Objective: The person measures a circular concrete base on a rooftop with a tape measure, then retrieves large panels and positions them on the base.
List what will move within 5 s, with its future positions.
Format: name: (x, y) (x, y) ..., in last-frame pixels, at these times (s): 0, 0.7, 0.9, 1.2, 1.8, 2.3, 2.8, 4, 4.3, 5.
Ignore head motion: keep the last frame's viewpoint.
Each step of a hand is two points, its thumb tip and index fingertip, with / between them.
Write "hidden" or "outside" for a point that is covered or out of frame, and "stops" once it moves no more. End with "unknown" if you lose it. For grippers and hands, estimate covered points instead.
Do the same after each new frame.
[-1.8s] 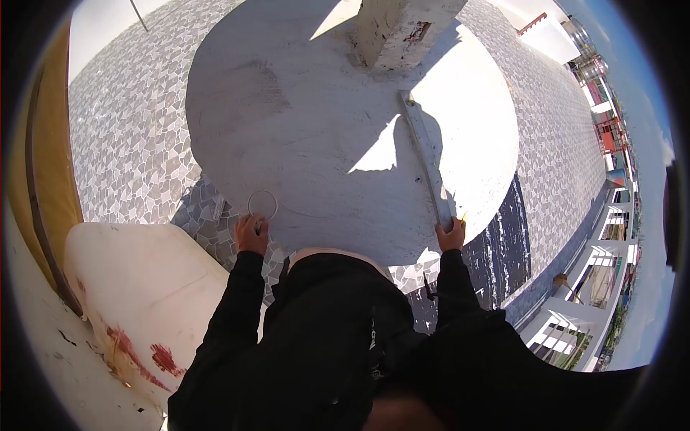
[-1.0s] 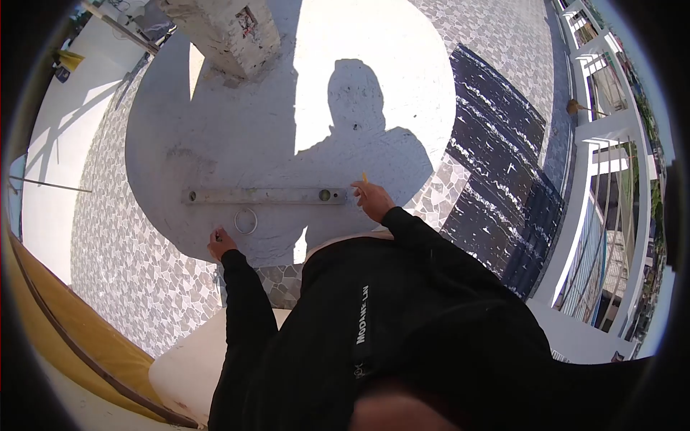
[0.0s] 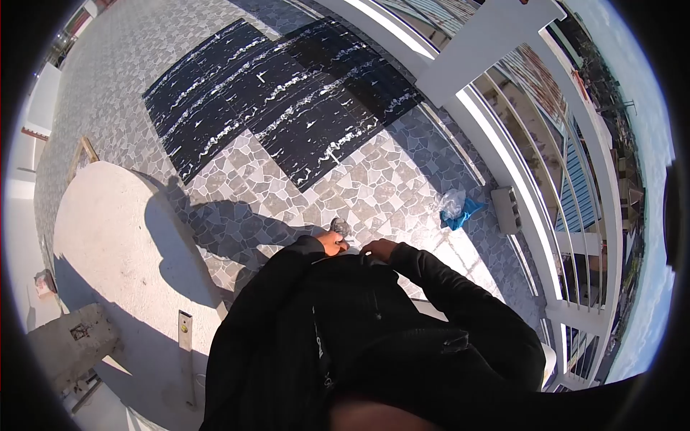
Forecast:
black marble-pattern tile: (313, 134) (313, 134) (313, 134) (313, 134) (313, 134) (313, 134) (313, 134) (307, 140) (305, 143) (341, 95)
left hand: (346, 248)/(342, 244) (346, 199)/(349, 198) (275, 239)/(280, 236) (222, 353)/(220, 349) (178, 367)/(177, 369) (262, 252)/(260, 245) (232, 188)/(232, 185) (281, 161)/(281, 160) (278, 166)/(278, 164) (314, 83)/(315, 88)
right hand: (369, 259)/(358, 254) (354, 212)/(348, 190) (323, 239)/(312, 224) (337, 248)/(331, 241) (335, 265)/(338, 259) (356, 235)/(356, 231) (332, 170)/(329, 174) (315, 174)/(315, 180) (321, 177)/(316, 183) (354, 138)/(347, 147)

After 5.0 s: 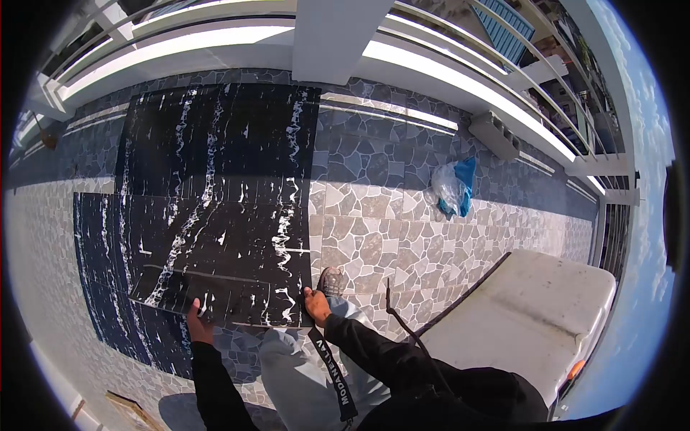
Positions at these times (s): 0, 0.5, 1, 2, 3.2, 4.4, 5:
black marble-pattern tile: (232, 253) (250, 225) (355, 174) (391, 162) (386, 180) (398, 191) (398, 191)
black marble-pattern tile: (257, 131) (257, 131) (257, 131) (257, 131) (257, 131) (267, 145) (259, 127)
left hand: (195, 301)/(203, 299) (226, 274)/(230, 270) (386, 194)/(381, 197) (445, 177)/(443, 183) (271, 209)/(272, 210) (264, 196)/(265, 198) (265, 199)/(264, 201)
right hand: (304, 288)/(306, 299) (360, 251)/(357, 266) (472, 208)/(472, 224) (487, 186)/(491, 197) (430, 150)/(431, 151) (309, 130)/(313, 136) (310, 123)/(311, 128)

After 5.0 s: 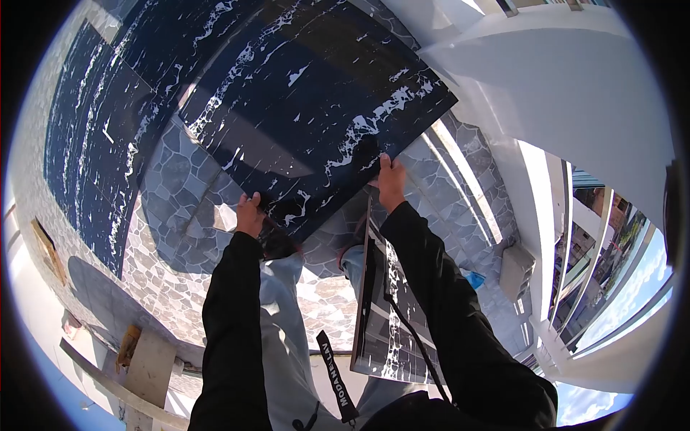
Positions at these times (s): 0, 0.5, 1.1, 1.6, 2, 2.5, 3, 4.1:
black marble-pattern tile: (390, 312) (390, 312) (390, 312) (390, 312) (390, 312) (390, 312) (390, 312) (404, 291)
black marble-pattern tile: (313, 113) (302, 110) (346, 142) (422, 184) (446, 138) (457, 141) (508, 109) (518, 107)
left hand: (258, 195)/(256, 191) (237, 214)/(231, 210) (290, 270)/(276, 238) (522, 311)/(506, 298) (582, 252)/(554, 234) unknown
right hand: (385, 154)/(380, 158) (401, 160)/(391, 163) (449, 185)/(436, 187) (475, 224)/(466, 227) (486, 208)/(480, 216) (483, 205)/(479, 212) (523, 194)/(511, 199) (450, 339)/(446, 343)

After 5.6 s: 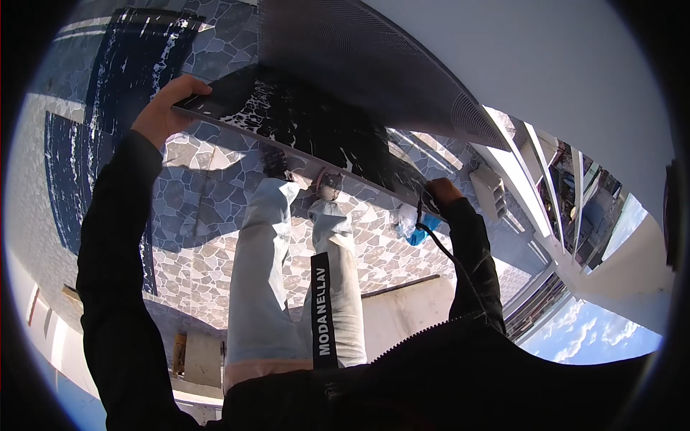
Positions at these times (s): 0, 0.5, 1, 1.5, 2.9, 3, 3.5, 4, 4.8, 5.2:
black marble-pattern tile: (307, 127) (367, 85) (367, 62) (372, 67) stops
black marble-pattern tile: (138, 62) (138, 62) (138, 62) (138, 62) (140, 68) (123, 92) (107, 72) (95, 117) (243, 177) (305, 151)
left hand: (199, 99)/(202, 87) (263, 23)/(268, 3) outside (250, 270)/(249, 269) (149, 179)/(160, 177) (141, 180)/(151, 177) (82, 149)/(93, 146) (50, 196)/(60, 200) (143, 160)/(150, 174) (211, 107)/(206, 129)
right hand: (430, 193)/(428, 192) (511, 150)/(491, 147) (513, 147)/(498, 142) (408, 186)/(416, 192) (156, 68)/(159, 74) (149, 69)/(151, 73) (90, 77)/(97, 72) (47, 132)/(50, 131) (277, 243)/(274, 238) (359, 210)/(354, 206)

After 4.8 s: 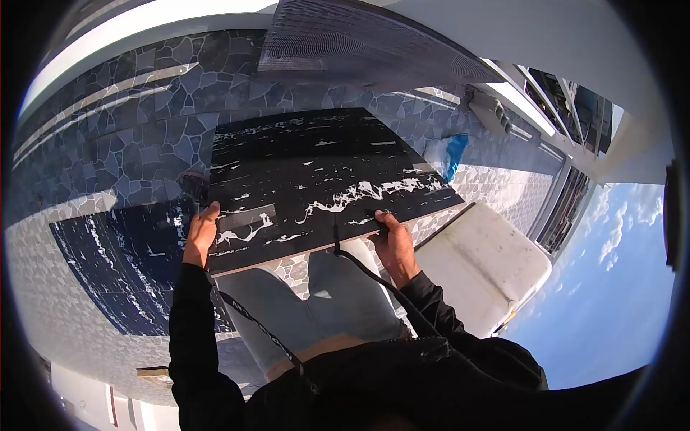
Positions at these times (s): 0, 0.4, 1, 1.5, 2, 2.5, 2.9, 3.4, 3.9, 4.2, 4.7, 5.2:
black marble-pattern tile: (367, 48) (367, 48) (367, 48) (367, 48) (367, 48) (378, 43) (366, 68) (370, 115) (374, 101) (379, 76) (383, 45) (375, 44)
black marble-pattern tile: hidden hidden hidden hidden hidden hidden (392, 52) (389, 101) (388, 95) (397, 69) (404, 31) hidden
black marble-pattern tile: (318, 178) (351, 139) (343, 121) (370, 71) (369, 63) (382, 57) (371, 73) (375, 118) (378, 106) (383, 81) (381, 56) (369, 56)
left hand: (216, 203)/(227, 213) (271, 129)/(269, 150) (279, 111)/(274, 126) (290, 15)/(267, 13) (307, 0)/outside outside (303, 16)/(285, 23) (297, 74)/(287, 76) (294, 68)/(289, 73) (301, 36)/(296, 43) outside/(299, 5) outside
right hand: (384, 213)/(378, 212) (426, 166)/(421, 165) (433, 143)/(426, 142) (464, 62)/(442, 65) (475, 73)/(463, 80) (480, 78)/(489, 66) (479, 98)/(485, 88) (466, 142)/(459, 124) (472, 130)/(464, 114) (478, 113)/(471, 98) (481, 81)/(478, 69) (480, 78)/(479, 67)

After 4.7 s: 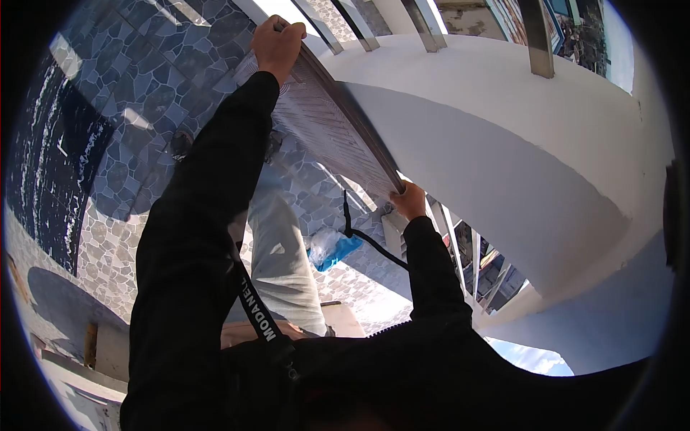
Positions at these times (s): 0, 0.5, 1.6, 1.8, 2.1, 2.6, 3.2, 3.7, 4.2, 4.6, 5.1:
black marble-pattern tile: (327, 127) (318, 121) (297, 103) stops
black marble-pattern tile: (54, 226) (54, 226) (54, 226) (54, 226) (54, 226) (54, 226) (65, 244) (63, 243) (54, 248) (46, 253) (36, 260)
left hand: (301, 30)/(290, 37) (306, 26)/(295, 35) (117, 280)/(119, 275) (139, 292)/(141, 286) (152, 317)/(149, 308) (111, 330)/(113, 323) (71, 278)/(73, 278) (66, 271)/(70, 269) (58, 287)/(63, 283) (48, 296)/(53, 293) (38, 317)/(46, 318)
right hand: (392, 194)/(397, 184) (393, 191)/(399, 183) (288, 226)/(284, 215) (223, 200)/(229, 197) (120, 156)/(129, 158) (24, 231)/(28, 226) (80, 244)/(80, 238) (76, 238)/(72, 227) (71, 226)/(77, 224) (68, 222)/(74, 221) (47, 211)/(56, 208)

